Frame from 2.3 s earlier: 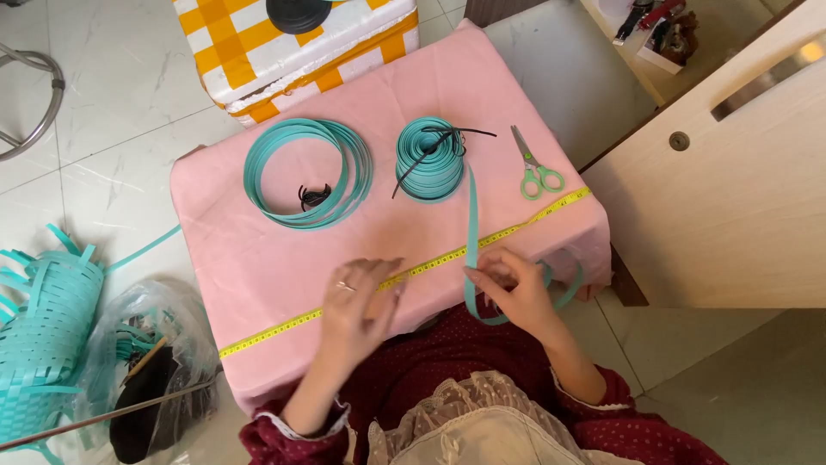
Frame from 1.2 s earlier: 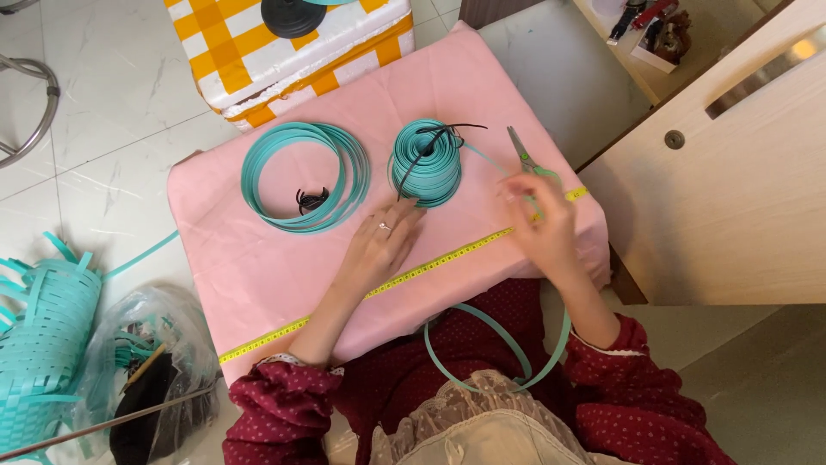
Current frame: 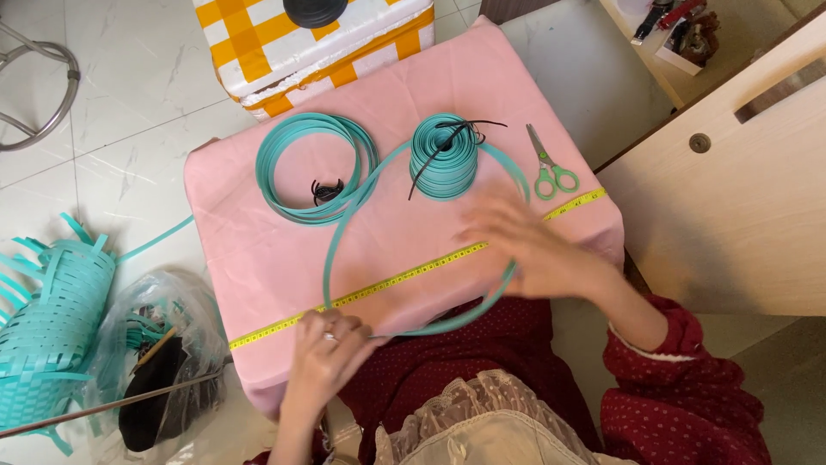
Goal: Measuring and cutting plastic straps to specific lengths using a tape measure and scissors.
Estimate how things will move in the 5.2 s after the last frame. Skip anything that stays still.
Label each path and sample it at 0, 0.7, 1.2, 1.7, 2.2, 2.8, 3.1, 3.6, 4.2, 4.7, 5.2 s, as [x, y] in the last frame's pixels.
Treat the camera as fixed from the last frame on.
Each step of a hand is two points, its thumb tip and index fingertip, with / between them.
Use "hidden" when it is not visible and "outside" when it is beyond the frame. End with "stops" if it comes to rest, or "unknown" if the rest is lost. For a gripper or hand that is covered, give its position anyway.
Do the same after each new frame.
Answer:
long teal plastic strap: [419, 332] [429, 309] [437, 368] [529, 370] [502, 302] [468, 227] [479, 247] [461, 253] [456, 305] [415, 292] [416, 344]
left hand: [385, 343]/[367, 337] [315, 395]/[299, 398] [403, 377]/[379, 374] [370, 404]/[367, 379] [393, 367]/[394, 350] [425, 345]/[431, 332] [463, 332]/[466, 298] [431, 262]/[430, 231] [439, 321]/[422, 317] [291, 394]/[284, 402] [380, 360]/[361, 359]
right hand: [479, 300]/[455, 242] [559, 243]/[556, 238] [482, 372]/[494, 373] [520, 298]/[501, 275] [458, 228]/[454, 207] [462, 243]/[468, 228] [465, 268]/[475, 256] [486, 257]/[486, 251] [485, 290]/[491, 288] [573, 206]/[570, 200] [458, 331]/[458, 327]

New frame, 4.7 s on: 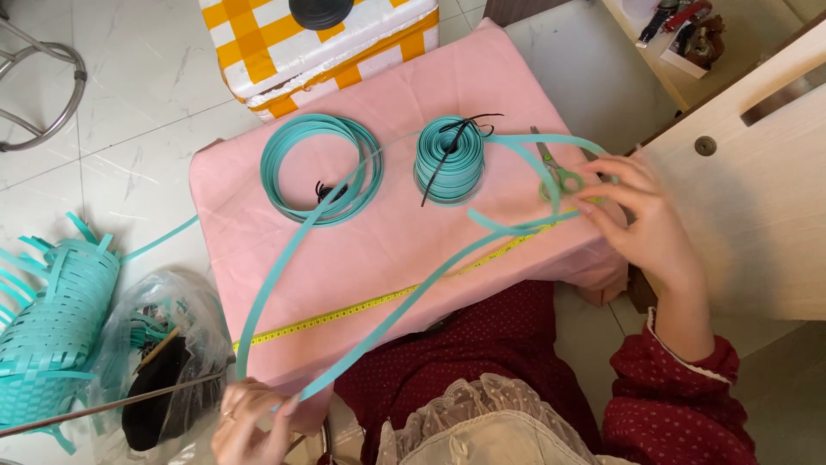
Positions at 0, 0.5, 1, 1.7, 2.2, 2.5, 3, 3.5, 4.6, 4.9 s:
long teal plastic strap: [419, 292] [421, 344] [432, 300] [458, 367] [459, 369] [460, 370] [460, 370] [467, 369] [450, 262] [440, 319]
left hand: [294, 393]/[287, 401] [384, 360]/[365, 359] [257, 451]/[265, 454] [379, 392]/[372, 343] [382, 388]/[375, 347] [382, 389]/[375, 346] [381, 387]/[376, 346] [391, 388]/[385, 351] [393, 312]/[384, 269] [341, 340]/[341, 337]
right hand: [579, 207]/[576, 200] [462, 331]/[463, 327] [596, 246]/[588, 237] [456, 219]/[456, 205] [457, 221]/[458, 208] [457, 222]/[459, 209] [457, 221]/[456, 208] [458, 229]/[472, 223] [530, 220]/[536, 223] [570, 182]/[566, 190]

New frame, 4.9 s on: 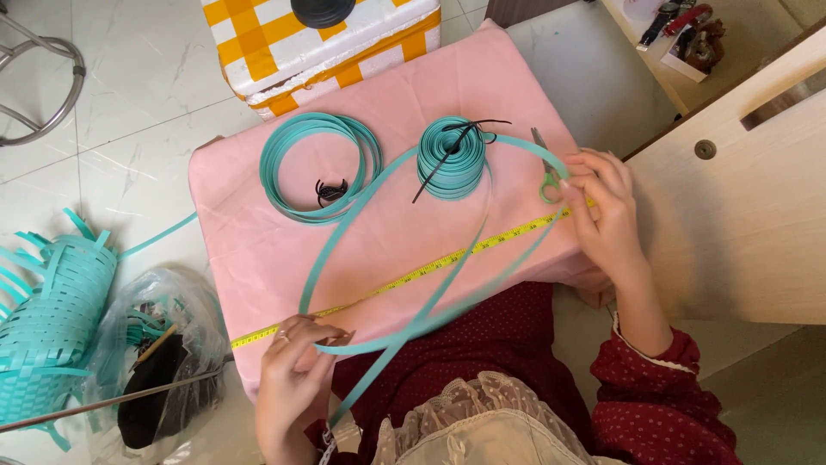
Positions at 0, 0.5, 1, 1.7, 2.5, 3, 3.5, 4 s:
long teal plastic strap: [439, 320] [420, 335] [417, 273] [408, 307] [410, 290] [451, 301] [421, 295] [424, 297]
left hand: [339, 341]/[340, 338] [416, 347]/[405, 337] [287, 380]/[284, 382] [325, 356]/[318, 359] [236, 409]/[232, 396] [291, 387]/[282, 351] [301, 383]/[295, 346] [382, 355]/[381, 323]
right hand: [569, 185]/[565, 192] [448, 334]/[456, 333] [577, 204]/[576, 198] [511, 265]/[505, 264] [626, 222]/[626, 248] [547, 216]/[545, 194] [471, 213]/[467, 204] [452, 250]/[448, 225]

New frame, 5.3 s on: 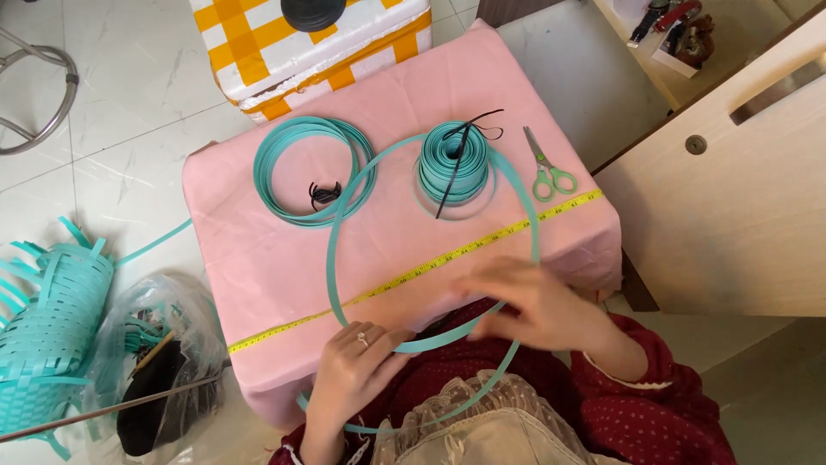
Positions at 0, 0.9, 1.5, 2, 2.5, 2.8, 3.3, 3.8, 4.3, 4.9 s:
long teal plastic strap: [439, 340] [382, 367] [389, 341] [388, 327] [405, 337] [403, 281] [429, 262] stops
left hand: [413, 351]/[407, 337] [331, 403]/[312, 404] [277, 404]/[265, 417] [289, 410]/[278, 432] [366, 381]/[347, 388] [268, 376]/[252, 390] [327, 283]/[314, 291] [330, 281]/[317, 286] stops
right hand: [471, 337]/[453, 290] [566, 231]/[551, 199] [520, 266]/[524, 290] [566, 318]/[539, 232] [469, 291]/[468, 296] [562, 196]/[561, 202] [573, 192]/[574, 193] [458, 295]/[454, 277] [456, 300]/[449, 287] [499, 321]/[489, 313]

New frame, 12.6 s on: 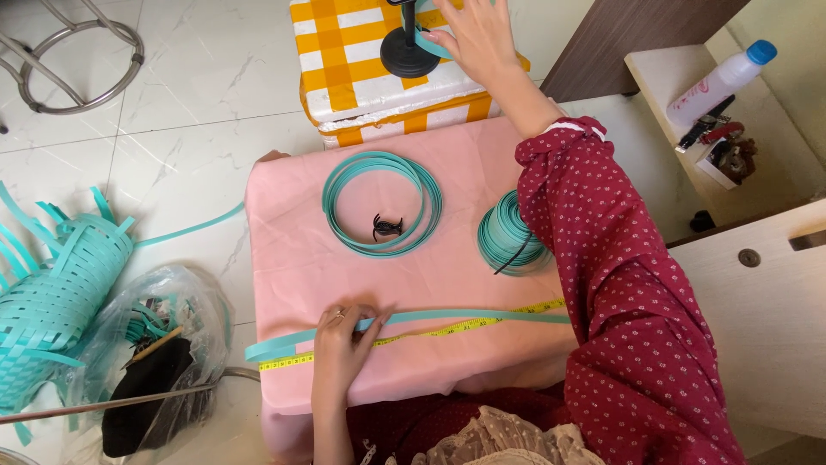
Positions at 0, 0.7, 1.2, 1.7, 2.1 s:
long teal plastic strap: [452, 313] [462, 344] [449, 355] [473, 261] [519, 270]
left hand: [386, 317]/[371, 323] [401, 325]/[395, 325] [431, 332]/[427, 334] [415, 347]/[405, 351] [458, 342]/[454, 345]
right hand: [426, 28]/outside [416, 330]/[383, 313] [462, 366]/[458, 371] [515, 310]/[509, 297] [459, 332]/[453, 324]

